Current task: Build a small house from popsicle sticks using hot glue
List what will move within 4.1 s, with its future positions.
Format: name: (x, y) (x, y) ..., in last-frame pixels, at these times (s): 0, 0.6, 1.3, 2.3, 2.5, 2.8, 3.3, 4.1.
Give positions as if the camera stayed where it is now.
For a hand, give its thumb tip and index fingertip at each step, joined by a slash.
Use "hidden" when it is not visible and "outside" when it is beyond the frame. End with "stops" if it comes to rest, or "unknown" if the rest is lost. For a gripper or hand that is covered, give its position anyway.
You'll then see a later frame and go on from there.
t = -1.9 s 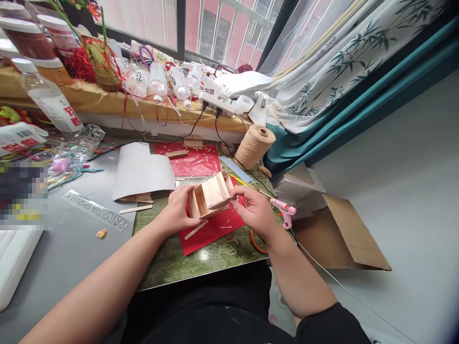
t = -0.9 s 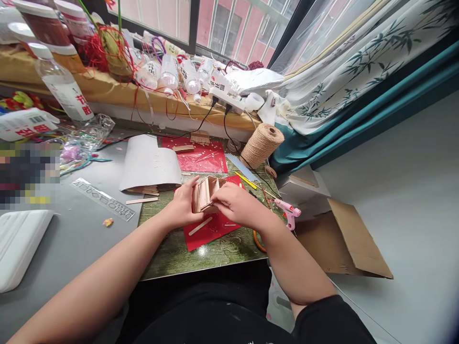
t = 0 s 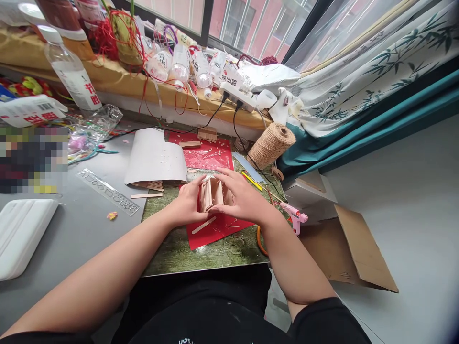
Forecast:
large popsicle-stick house frame: (209, 195) (208, 195) (207, 196) (206, 196) (206, 196) (207, 196) (223, 197) (224, 198)
small popsicle-stick box section: (217, 193) (213, 193) (213, 196) (212, 195) (212, 196) (214, 195) (226, 200) (228, 200)
right hand: (214, 208)/(210, 181) (212, 207)/(203, 182) (214, 207)/(204, 189) (215, 204)/(200, 188) (216, 205)/(199, 188) (209, 209)/(203, 182) (235, 210)/(226, 193) (233, 208)/(230, 198)

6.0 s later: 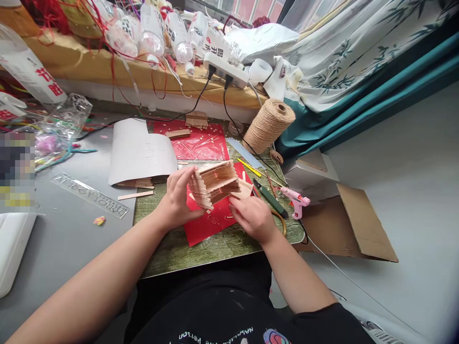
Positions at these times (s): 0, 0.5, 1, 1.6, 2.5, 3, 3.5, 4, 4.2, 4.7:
large popsicle-stick house frame: (214, 184) (218, 190) (210, 179) (216, 187) (219, 193) stops
small popsicle-stick box section: (243, 189) (243, 189) (240, 189) (270, 179) (227, 198) (224, 197) (219, 197) stops
left hand: (204, 205)/(193, 169) (205, 208)/(203, 174) (205, 203)/(194, 161) (210, 210)/(195, 171) (206, 213)/(206, 173) stops
right hand: (233, 208)/(227, 200) (233, 205)/(223, 198) (248, 189)/(252, 181) (277, 193)/(291, 178) (242, 205)/(231, 188) (237, 203)/(226, 187) (222, 208)/(213, 183) (223, 207)/(209, 189) (223, 207)/(209, 189) (222, 207)/(211, 182)

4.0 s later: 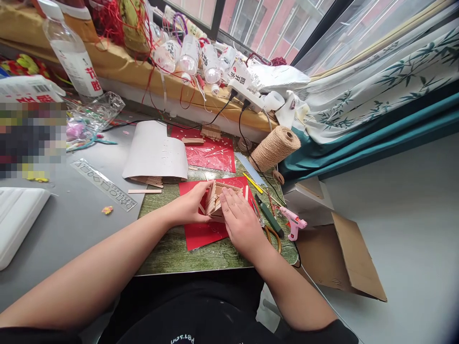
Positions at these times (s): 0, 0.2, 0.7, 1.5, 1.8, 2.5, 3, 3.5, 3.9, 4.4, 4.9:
large popsicle-stick house frame: (223, 202) (223, 203) (223, 201) (223, 202) (222, 201) (222, 201) (218, 200) (218, 200) (220, 201) (214, 204) (212, 204)
right hand: (229, 215)/(223, 195) (229, 215)/(223, 196) (229, 215)/(225, 190) (231, 211)/(225, 198) (235, 209)/(230, 193) (227, 212)/(220, 187) (214, 211)/(213, 183) (214, 212)/(211, 185) (212, 216)/(212, 187) (197, 187)/(197, 173) (196, 189)/(195, 177)

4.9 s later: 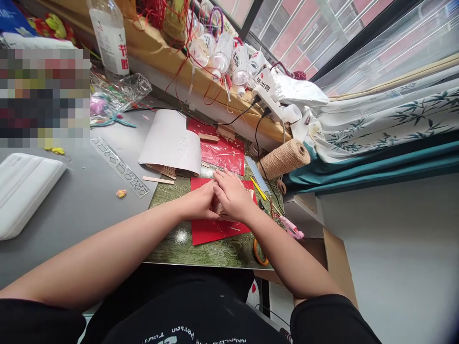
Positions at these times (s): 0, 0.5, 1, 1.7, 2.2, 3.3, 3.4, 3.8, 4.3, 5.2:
large popsicle-stick house frame: (224, 204) (235, 201) (245, 204) (250, 203) (239, 202) (236, 200) (236, 199) (237, 202) (237, 201) (237, 193)
small popsicle-stick box section: hidden (240, 204) (244, 205) (249, 207) (239, 204) (244, 202) (243, 201) (243, 205) (244, 204) (254, 203)
left hand: (220, 218)/(227, 183) (223, 220)/(233, 179) (233, 210)/(242, 203) (237, 221)/(246, 178) (231, 219)/(237, 178) (231, 215)/(236, 174) (231, 214)/(236, 174) (233, 219)/(239, 180) (230, 219)/(238, 180) (234, 212)/(236, 174)
right hand: (213, 187)/(212, 174) (266, 201)/(263, 191) (254, 214)/(262, 198) (250, 217)/(250, 203) (238, 213)/(241, 206) (255, 194)/(249, 199) (255, 198)/(249, 202) (251, 206)/(246, 209) (251, 206)/(246, 208) (261, 205)/(256, 204)

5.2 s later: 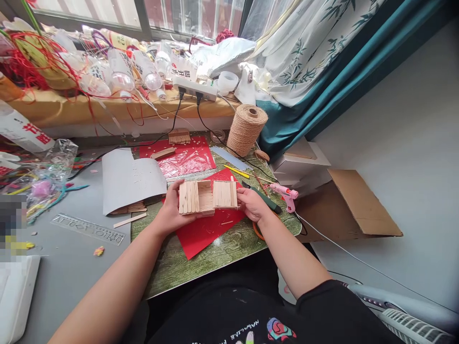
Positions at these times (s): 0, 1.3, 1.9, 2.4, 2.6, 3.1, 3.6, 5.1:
large popsicle-stick house frame: (196, 198) (202, 206) (196, 199) (198, 211) (195, 217) (193, 219) (193, 221) (192, 216)
small popsicle-stick box section: (224, 195) (219, 204) (213, 195) (209, 199) (204, 201) (202, 205) (199, 206) (200, 201)
left hand: (202, 217)/(186, 181) (204, 226)/(191, 191) (202, 220)/(184, 181) (185, 203)/(196, 186) (177, 197)/(197, 197) (177, 197)/(194, 199) (171, 194)/(203, 195) (169, 192)/(193, 195)
right hand: (229, 194)/(228, 194) (222, 200)/(229, 198) (232, 191)/(230, 180) (216, 214)/(205, 185) (209, 211)/(197, 191) (200, 217)/(189, 198) (217, 210)/(207, 188) (218, 208)/(204, 204)

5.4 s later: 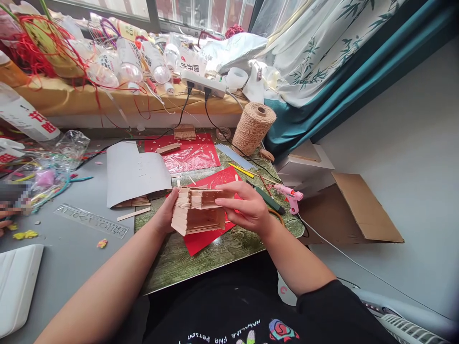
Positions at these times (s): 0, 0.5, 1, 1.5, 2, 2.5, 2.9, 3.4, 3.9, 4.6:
large popsicle-stick house frame: (197, 213) (196, 214) (196, 213) (196, 215) (195, 216) (195, 218) (199, 206) (210, 205) (213, 209) (214, 209)
small popsicle-stick box section: (209, 199) (209, 201) (210, 199) (209, 201) (208, 203) (208, 204) (212, 190) (219, 192) (213, 202) (213, 204)
left hand: (178, 188)/(202, 193) (178, 188)/(203, 190) (177, 189)/(202, 191) (177, 189)/(204, 187) (175, 190)/(204, 188) (176, 194)/(202, 185) (185, 199)/(194, 177) (204, 217)/(206, 186) (208, 227)/(213, 199) (207, 225)/(213, 202)
right hand: (225, 208)/(215, 204) (226, 209)/(214, 206) (226, 208)/(216, 202) (224, 209)/(214, 207) (223, 212)/(212, 209) (223, 215)/(213, 211) (219, 213)/(230, 177) (216, 214)/(223, 175) (208, 226)/(207, 185) (210, 223)/(208, 186)

